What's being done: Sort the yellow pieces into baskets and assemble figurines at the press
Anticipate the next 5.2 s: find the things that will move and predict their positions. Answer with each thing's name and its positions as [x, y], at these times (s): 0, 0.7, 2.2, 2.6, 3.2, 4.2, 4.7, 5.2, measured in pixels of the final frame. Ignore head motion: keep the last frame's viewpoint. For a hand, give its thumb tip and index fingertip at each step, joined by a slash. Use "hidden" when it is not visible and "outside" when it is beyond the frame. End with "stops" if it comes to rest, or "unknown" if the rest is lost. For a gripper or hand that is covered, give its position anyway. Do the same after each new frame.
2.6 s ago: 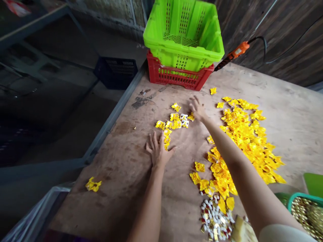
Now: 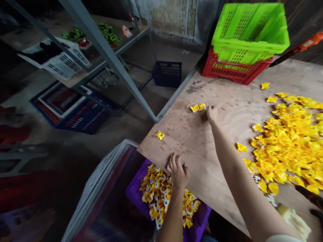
small bunch of yellow and white pieces: [197, 108] [184, 163] [153, 194] hidden hidden hidden hidden hidden
left hand: [184, 165]/[180, 156] [187, 164]/[178, 154] [146, 197]/[155, 190] [150, 207]/[141, 200] [169, 200]/[163, 189] [203, 171]/[200, 161] [203, 168]/[201, 160] [224, 143]/[219, 134]
right hand: [208, 104]/[207, 106] [187, 108]/[188, 105] outside/[195, 240] [178, 234]/[175, 219] [187, 225]/[182, 206] [263, 179]/[263, 172] [211, 213]/[203, 209] [261, 131]/[259, 127]

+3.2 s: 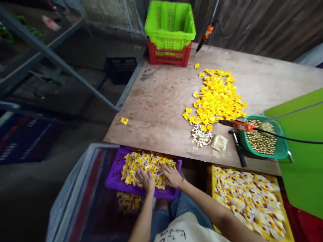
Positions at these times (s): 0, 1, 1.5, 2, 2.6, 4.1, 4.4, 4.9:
left hand: [148, 170]/[141, 166] [166, 135]/[162, 129] [166, 134]/[163, 129] [175, 111]/[171, 106] [180, 110]/[177, 103] stops
right hand: [166, 179]/[160, 169] [199, 123]/[201, 121] [173, 155]/[168, 156] [195, 96]/[195, 94] [208, 90]/[208, 90] [209, 77]/[210, 75] [207, 80]/[206, 72] [196, 82]/[191, 80]

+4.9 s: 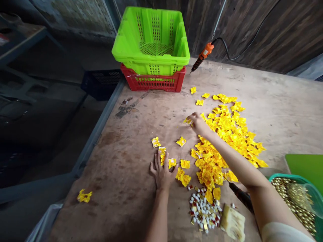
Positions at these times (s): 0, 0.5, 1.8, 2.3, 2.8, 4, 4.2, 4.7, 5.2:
right hand: [195, 122]/[187, 117] [219, 112]/[217, 109] [219, 119]/[218, 117] [220, 126]/[220, 124] [195, 137]/[192, 134] [248, 129]/[245, 125] [215, 146]/[211, 140] [204, 157]/[200, 153] [215, 152]/[216, 153]

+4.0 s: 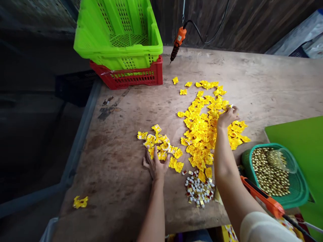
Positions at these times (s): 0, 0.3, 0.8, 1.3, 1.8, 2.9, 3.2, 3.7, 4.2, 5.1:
left hand: [168, 155]/[155, 147] [167, 155]/[155, 147] [163, 157]/[153, 148] [162, 158]/[152, 149] [160, 159]/[151, 149] [160, 159]/[151, 149] [160, 158]/[151, 149] [160, 158]/[151, 149] [160, 158]/[152, 149] [152, 140]/[152, 135]
right hand: [229, 111]/[227, 107] [200, 131]/[195, 126] [192, 143]/[189, 140] [201, 137]/[202, 138] [175, 160]/[175, 152] [222, 167]/[221, 160] [222, 167]/[224, 162] [222, 175]/[228, 170] [211, 164]/[208, 162] [159, 143]/[160, 136]

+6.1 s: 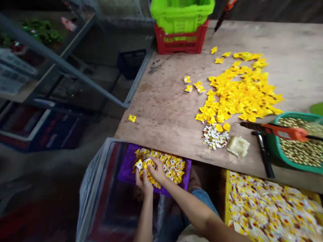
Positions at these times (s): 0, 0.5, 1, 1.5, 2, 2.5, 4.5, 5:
purple plastic basket: [155, 169] [155, 169] [155, 169] [155, 169] [155, 169] [152, 173] outside outside
small bunch of yellow and white pieces: [192, 85] [192, 85] [183, 83] [152, 151] hidden hidden hidden hidden
single yellow and white piece: [201, 90] [201, 90] [201, 90] [201, 90] [195, 91] [165, 149] hidden hidden
left hand: [143, 170]/[137, 166] [148, 171]/[144, 167] [159, 145]/[155, 140] [143, 169]/[139, 163] [149, 178]/[147, 173] [130, 168]/[123, 164] outside/[200, 232] outside
right hand: [146, 166]/[145, 160] [176, 139]/[171, 137] [180, 89]/[185, 80] [156, 153]/[156, 150] [185, 104]/[185, 97] [164, 160]/[160, 156] outside outside

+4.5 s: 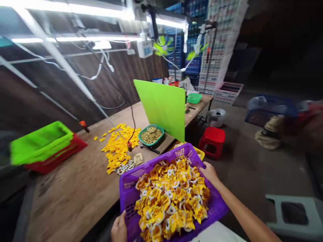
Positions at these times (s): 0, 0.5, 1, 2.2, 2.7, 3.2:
purple plastic basket: [172, 198] [216, 197] [238, 168] [230, 129] [212, 129] [207, 132]
left hand: [124, 210]/[127, 215] [180, 166]/[178, 171] [205, 146]/[204, 149] [212, 128]/[211, 129] [215, 140]/[214, 141] [219, 141]/[218, 143]
right hand: [200, 168]/[199, 168] [267, 215]/[267, 218] unknown

